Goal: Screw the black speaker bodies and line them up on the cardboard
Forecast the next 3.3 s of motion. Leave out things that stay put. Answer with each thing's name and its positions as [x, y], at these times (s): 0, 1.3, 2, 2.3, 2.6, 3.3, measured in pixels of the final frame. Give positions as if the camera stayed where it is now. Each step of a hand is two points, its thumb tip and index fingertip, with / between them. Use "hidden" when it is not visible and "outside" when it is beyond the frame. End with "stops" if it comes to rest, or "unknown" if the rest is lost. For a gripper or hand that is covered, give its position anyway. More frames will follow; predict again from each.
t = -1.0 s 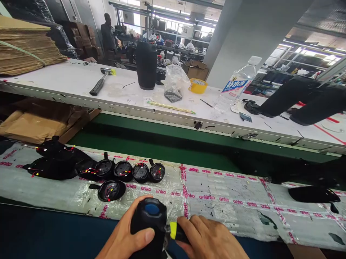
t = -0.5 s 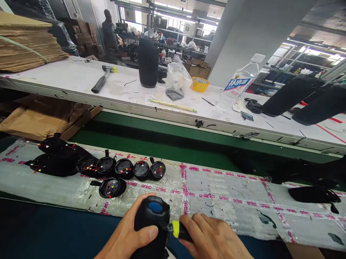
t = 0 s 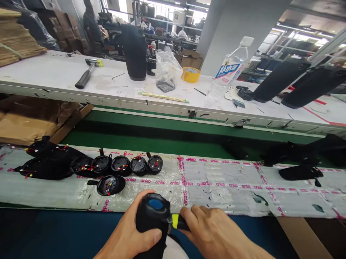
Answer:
black cylindrical speaker body: [152, 226] [153, 229] [154, 228] [156, 229] [155, 230] [156, 233]
left hand: [161, 228]/[155, 193] [154, 219]/[158, 195] [157, 221]/[162, 197] [158, 224]/[163, 199] [159, 224]/[160, 198] [165, 222]/[160, 199]

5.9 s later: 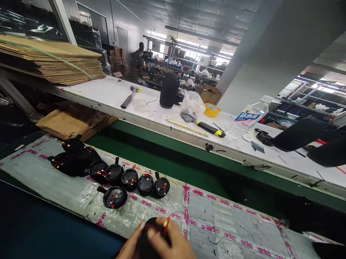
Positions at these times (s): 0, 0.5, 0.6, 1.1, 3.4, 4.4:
black cylindrical speaker body: [151, 239] [167, 210] [167, 208] [172, 217] hidden hidden
black cylindrical speaker body: [115, 198] [116, 197] [116, 198] [125, 201] hidden hidden
left hand: [144, 223]/[150, 226] [117, 206]/[122, 191] [120, 202]/[122, 189] [128, 199]/[135, 190] unknown
right hand: [151, 246]/[152, 224] [172, 220]/[166, 191] [170, 218]/[166, 192] [171, 196]/[172, 192] unknown

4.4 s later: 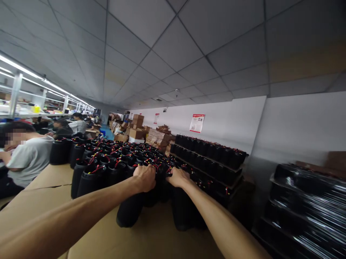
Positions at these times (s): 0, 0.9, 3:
black cylindrical speaker body: [131, 205] [161, 208] hidden
left hand: [154, 181]/[153, 173] [174, 184]/[171, 178] unknown
right hand: [167, 177]/[171, 174] [172, 172]/[173, 177] unknown

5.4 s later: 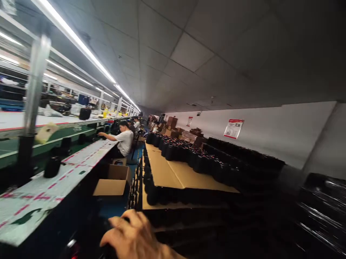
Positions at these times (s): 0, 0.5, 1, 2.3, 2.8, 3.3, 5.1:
pair of black cylindrical speaker bodies: hidden hidden [181, 155] [195, 159] stops
pair of black cylindrical speaker bodies: [108, 246] [224, 185] [221, 169] [214, 166] [215, 165] stops
right hand: outside/[99, 247] [222, 178]/[222, 174] [223, 164]/[223, 163] [213, 163]/[213, 160] [215, 161]/[215, 158] [217, 159]/[218, 155] unknown

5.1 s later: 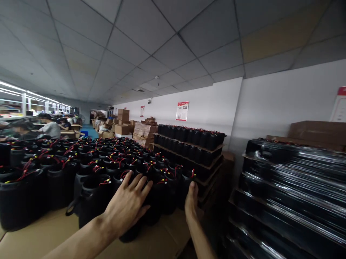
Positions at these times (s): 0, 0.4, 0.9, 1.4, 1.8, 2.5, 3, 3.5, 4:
pair of black cylindrical speaker bodies: [141, 209] [142, 194] [144, 193] [144, 193] [144, 193] [144, 193] [144, 193] [144, 193] hidden
left hand: [150, 204]/[154, 182] [176, 205]/[181, 184] [173, 190]/[179, 181] [170, 187]/[178, 180] [174, 196]/[180, 185] [173, 203]/[185, 191] [167, 207]/[177, 195] [167, 204]/[179, 193] [175, 204]/[192, 195]

